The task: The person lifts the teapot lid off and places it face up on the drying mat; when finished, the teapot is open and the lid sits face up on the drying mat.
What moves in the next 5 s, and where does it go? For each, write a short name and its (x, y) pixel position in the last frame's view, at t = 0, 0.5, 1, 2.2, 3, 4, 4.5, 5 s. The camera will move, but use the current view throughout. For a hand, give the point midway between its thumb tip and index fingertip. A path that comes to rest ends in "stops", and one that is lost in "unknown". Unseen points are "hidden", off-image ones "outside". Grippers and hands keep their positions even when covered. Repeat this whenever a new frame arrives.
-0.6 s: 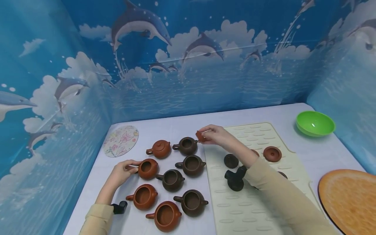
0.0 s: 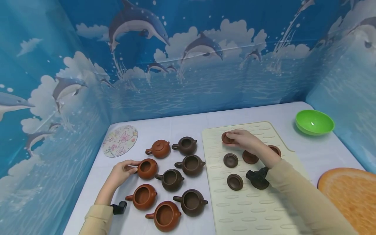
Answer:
small red-brown teapot lid: (228, 138) (230, 142) (229, 141) hidden (230, 150) stops
small red-brown teapot lid: (160, 145) (160, 145) (160, 145) (160, 145) (157, 150) (181, 134) (240, 129) hidden
left hand: (144, 167) (146, 166) (146, 165) (146, 151) (158, 150) stops
right hand: (233, 133) (233, 139) (234, 137) (199, 133) (161, 149) (188, 131) (246, 122) unknown

